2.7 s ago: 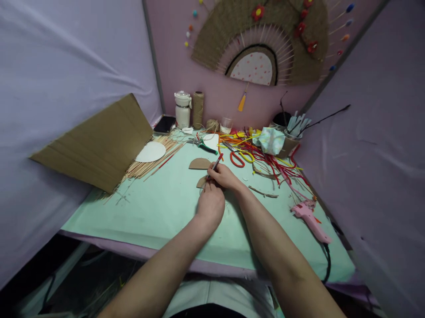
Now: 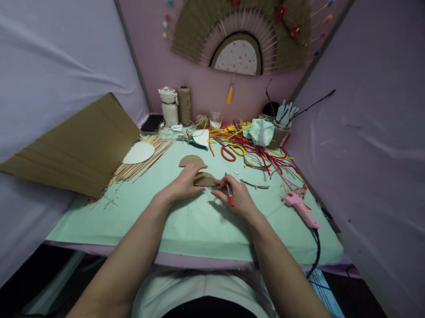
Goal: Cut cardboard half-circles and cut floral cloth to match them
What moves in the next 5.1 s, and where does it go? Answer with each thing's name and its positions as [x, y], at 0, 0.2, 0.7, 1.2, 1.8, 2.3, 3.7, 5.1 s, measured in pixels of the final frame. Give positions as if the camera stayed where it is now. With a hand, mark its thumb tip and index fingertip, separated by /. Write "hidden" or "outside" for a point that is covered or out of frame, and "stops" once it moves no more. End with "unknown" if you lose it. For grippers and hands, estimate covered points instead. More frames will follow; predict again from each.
red pen: [229, 191] [230, 192] [225, 205] [219, 210] [217, 211] [215, 212] [221, 206] [220, 206]
right hand: [213, 192]/[222, 189] [213, 193]/[222, 190] [214, 203]/[214, 195] [210, 203]/[213, 194] [207, 203]/[212, 199] [205, 204]/[213, 204] [208, 208]/[215, 194] [213, 205]/[215, 195]

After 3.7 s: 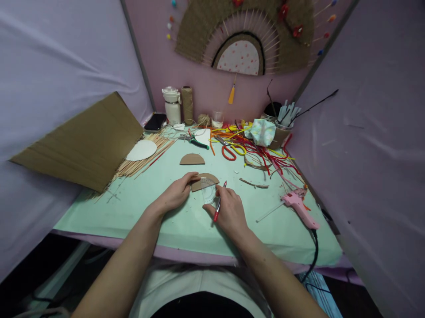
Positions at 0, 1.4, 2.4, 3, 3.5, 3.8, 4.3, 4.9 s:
red pen: [219, 203] [219, 203] [219, 204] [219, 204] [219, 204] [219, 204] [219, 205] [243, 174]
right hand: [207, 205]/[214, 192] [211, 203]/[214, 193] [215, 204]/[214, 191] [214, 204]/[214, 191] [213, 203]/[214, 192] [213, 203]/[214, 192] [213, 204]/[214, 192] [228, 172]/[224, 176]

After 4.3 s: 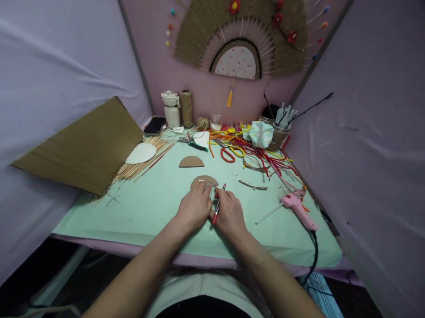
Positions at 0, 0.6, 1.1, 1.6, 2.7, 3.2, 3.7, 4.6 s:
red pen: [218, 207] [241, 176] [211, 166] [212, 167] [223, 171] [224, 173] [227, 171] [231, 175]
clear plastic protractor: [209, 192] [210, 191] [207, 190] [207, 191] [210, 191] [210, 192] [209, 194] [219, 210]
left hand: [209, 196]/[213, 188] [209, 198]/[212, 188] [210, 198]/[210, 187] [210, 199]/[209, 186] [211, 198]/[212, 185] [211, 199]/[212, 185] [213, 205]/[211, 187] [224, 224]/[220, 204]
right hand: [212, 206]/[213, 195] [226, 174]/[223, 178] [206, 167]/[208, 170] [205, 169]/[207, 171] [217, 173]/[219, 177] [219, 175]/[220, 178] [221, 171]/[223, 176] [218, 175]/[222, 176]

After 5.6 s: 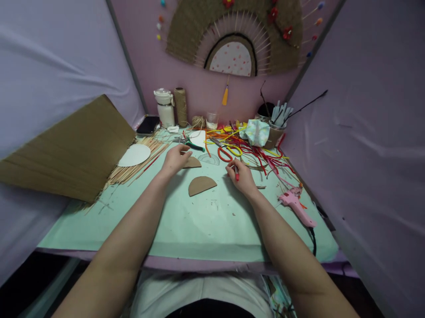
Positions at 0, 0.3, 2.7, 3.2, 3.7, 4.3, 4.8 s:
pale floral cloth: [256, 133] [256, 133] [256, 133] [256, 133] [251, 128] [201, 157] [191, 166]
left hand: [192, 153]/[191, 150] [180, 154]/[180, 158] [182, 160]/[186, 158] [182, 159]/[186, 158] [182, 159]/[186, 157] [191, 149]/[197, 158] [188, 155]/[194, 144]

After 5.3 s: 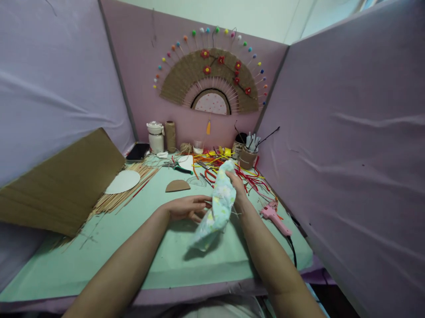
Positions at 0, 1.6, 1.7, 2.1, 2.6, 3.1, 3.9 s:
pale floral cloth: [217, 208] [210, 189] [209, 190] [209, 188] [205, 200] [203, 202] [190, 202]
left hand: [207, 205]/[215, 200] [184, 176]/[185, 168] [185, 178]/[184, 167] [182, 179]/[183, 164] [183, 188]/[189, 185] [184, 202]/[177, 184] [179, 191]/[181, 193]
right hand: [224, 170]/[224, 173] [236, 171]/[235, 172] [236, 171]/[234, 172] [237, 170]/[233, 168] [224, 180]/[222, 180] [230, 205]/[234, 194] [199, 198]/[185, 191]

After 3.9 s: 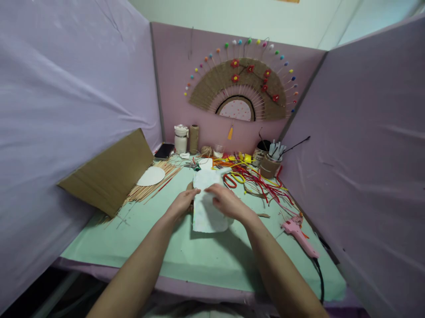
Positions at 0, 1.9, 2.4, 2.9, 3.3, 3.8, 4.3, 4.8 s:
brown cardboard half-circle: hidden [206, 198] [227, 178] [202, 177] stops
pale floral cloth: [210, 201] hidden hidden [172, 193] [174, 200] [177, 203] [178, 205] [221, 189]
red-handled scissors: [228, 179] [228, 179] [228, 179] [228, 179] [228, 180] [229, 179] [239, 173] [264, 188]
right hand: [219, 199]/[207, 190] [213, 198]/[216, 194] [235, 177]/[235, 178] [221, 169]/[221, 170] [229, 181]/[230, 179] [231, 183]/[231, 176] [239, 178]/[242, 175] [248, 193]/[253, 192]

